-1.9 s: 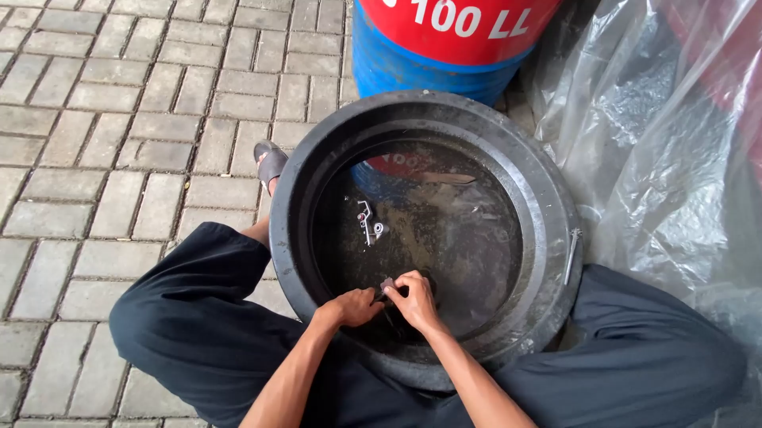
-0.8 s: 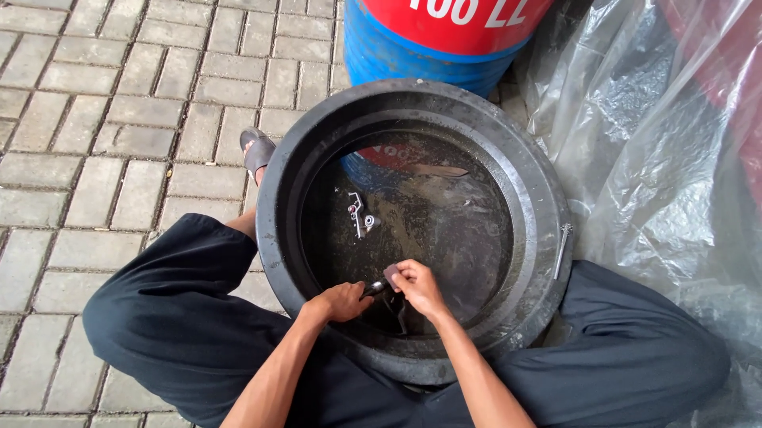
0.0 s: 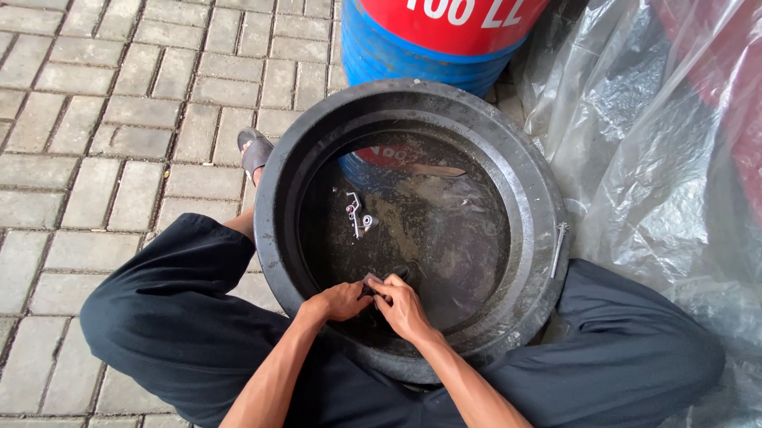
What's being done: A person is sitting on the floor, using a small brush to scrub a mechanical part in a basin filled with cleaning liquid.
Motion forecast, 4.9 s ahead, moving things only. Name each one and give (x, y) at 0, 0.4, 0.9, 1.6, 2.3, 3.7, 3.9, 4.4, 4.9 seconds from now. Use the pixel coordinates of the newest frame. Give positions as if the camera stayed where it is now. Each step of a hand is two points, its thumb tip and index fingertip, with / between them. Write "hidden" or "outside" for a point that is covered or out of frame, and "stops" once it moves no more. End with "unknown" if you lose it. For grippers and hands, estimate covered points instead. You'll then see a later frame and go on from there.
right hand: (377, 299)/(369, 283) (378, 298)/(371, 283) (368, 300)/(359, 290) (372, 295)/(363, 284) (378, 288)/(369, 277) (363, 285)/(367, 285) (377, 276)/(383, 277) (366, 276)/(372, 282) (378, 274)/(386, 283)

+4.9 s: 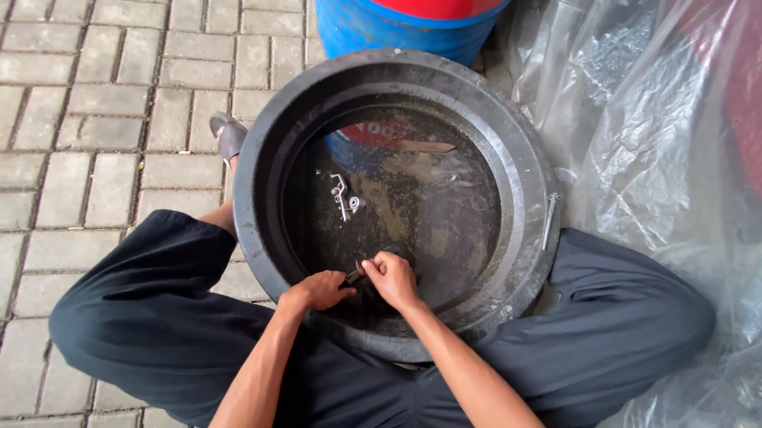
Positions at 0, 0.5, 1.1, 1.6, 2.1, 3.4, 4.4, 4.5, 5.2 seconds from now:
small brownish scrubbing pad: (361, 266) (351, 270) (349, 278) (349, 275) (352, 277) (361, 275) (346, 277) (358, 272) (349, 274)
right hand: (366, 266)/(375, 274) (351, 273)/(358, 280) (354, 275)/(365, 285) (355, 273)/(365, 282) (358, 275)/(367, 283) (369, 278)/(367, 269) (355, 286)/(348, 279) (364, 281)/(357, 276) (353, 285)/(344, 277)

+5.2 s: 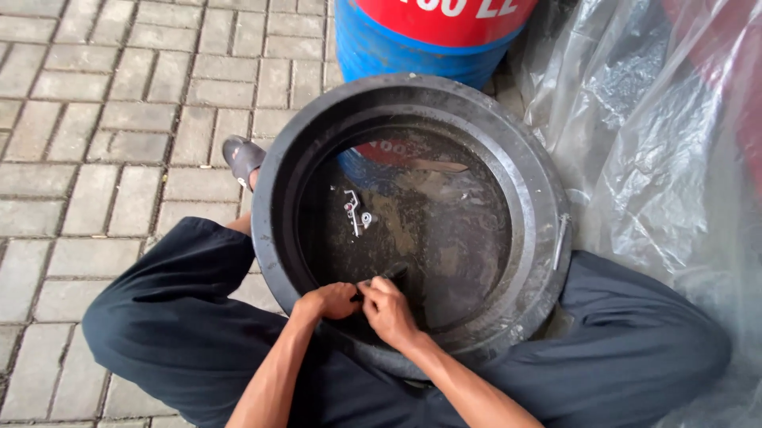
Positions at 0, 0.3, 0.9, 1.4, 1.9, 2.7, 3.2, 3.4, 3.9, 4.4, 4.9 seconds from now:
dark metal shaft part: (358, 295) (360, 297) (365, 295) (370, 285) (362, 295) (365, 287) (361, 298) (362, 294) (355, 297) stops
right hand: (365, 295)/(356, 287) (369, 299)/(359, 288) (377, 297)/(364, 287) (367, 303)/(351, 293) (376, 295)/(361, 289) (365, 299)/(354, 291) (376, 289)/(371, 293) (380, 290)/(374, 291) (363, 296)/(358, 301) stops

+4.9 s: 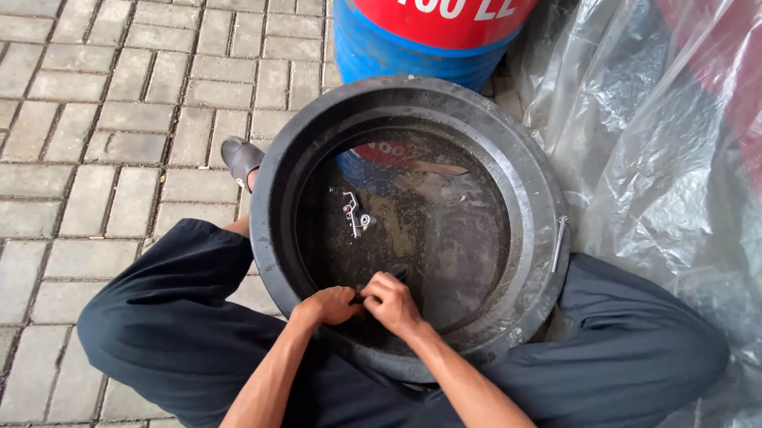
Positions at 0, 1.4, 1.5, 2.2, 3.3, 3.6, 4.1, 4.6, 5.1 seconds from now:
dark metal shaft part: (358, 297) (365, 293) (359, 295) (358, 297) (375, 285) (363, 290) stops
small brownish scrubbing pad: (362, 290) (373, 282) (360, 290) (360, 291) (395, 262) (368, 280) (367, 278) (355, 283) (375, 278)
right hand: (368, 294)/(364, 297) (378, 287)/(375, 289) (365, 292)/(362, 296) (364, 298)/(357, 295) (396, 268)/(394, 265) (375, 297)/(363, 280) (381, 293)/(366, 276) (365, 303)/(350, 284) (386, 292)/(370, 275)

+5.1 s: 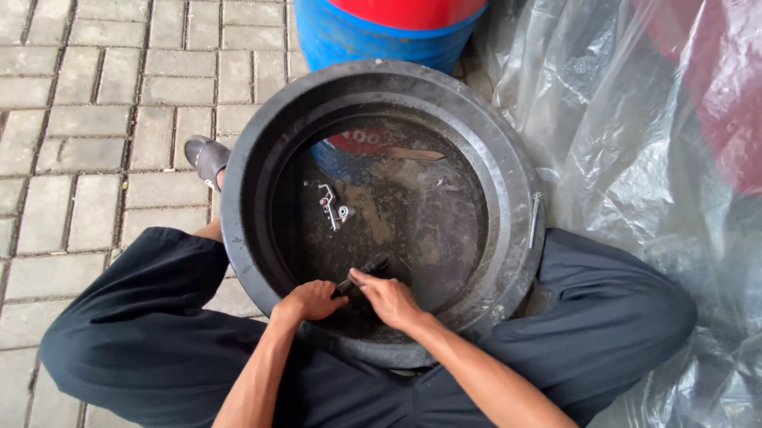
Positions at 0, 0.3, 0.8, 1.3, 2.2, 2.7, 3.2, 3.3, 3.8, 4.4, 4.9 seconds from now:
small brownish scrubbing pad: (354, 276) (354, 277) (334, 287) (349, 281) (353, 278) (354, 276) (338, 279) (344, 276) (339, 281) (350, 271) (339, 278)
right hand: (366, 289)/(348, 273) (368, 290)/(352, 274) (344, 303)/(328, 286) (363, 292)/(347, 275) (355, 279)/(361, 271) (356, 276)/(363, 277) (341, 281)/(345, 283) (348, 276)/(353, 279) (342, 282)/(346, 285) (353, 272)/(357, 277) (340, 283)/(345, 292)

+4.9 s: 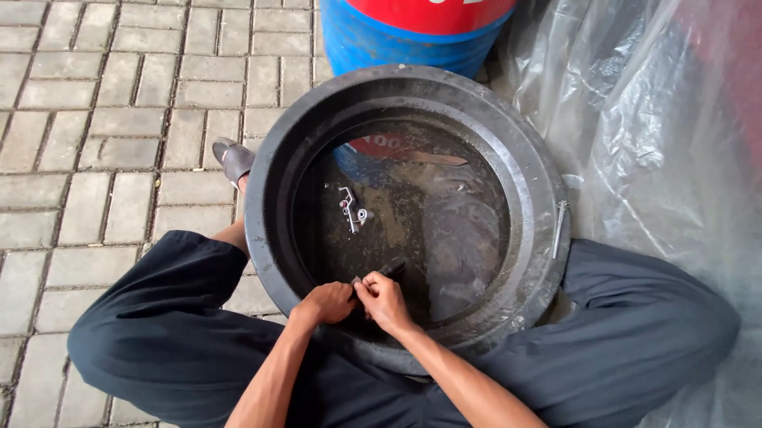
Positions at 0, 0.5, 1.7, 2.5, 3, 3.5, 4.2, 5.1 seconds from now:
dark metal shaft part: (356, 289) (364, 285) (369, 279) (356, 290) (365, 280) (358, 290) stops
small brownish scrubbing pad: (356, 282) (374, 278) (356, 283) (356, 280) (356, 282) (365, 279) (366, 277) (362, 284)
right hand: (357, 286)/(362, 296) (375, 276)/(380, 298) (356, 281)/(364, 308) (357, 278)/(366, 302) (357, 283)/(363, 307) (367, 276)/(378, 297) (364, 276)/(378, 298) (363, 283)/(377, 302)

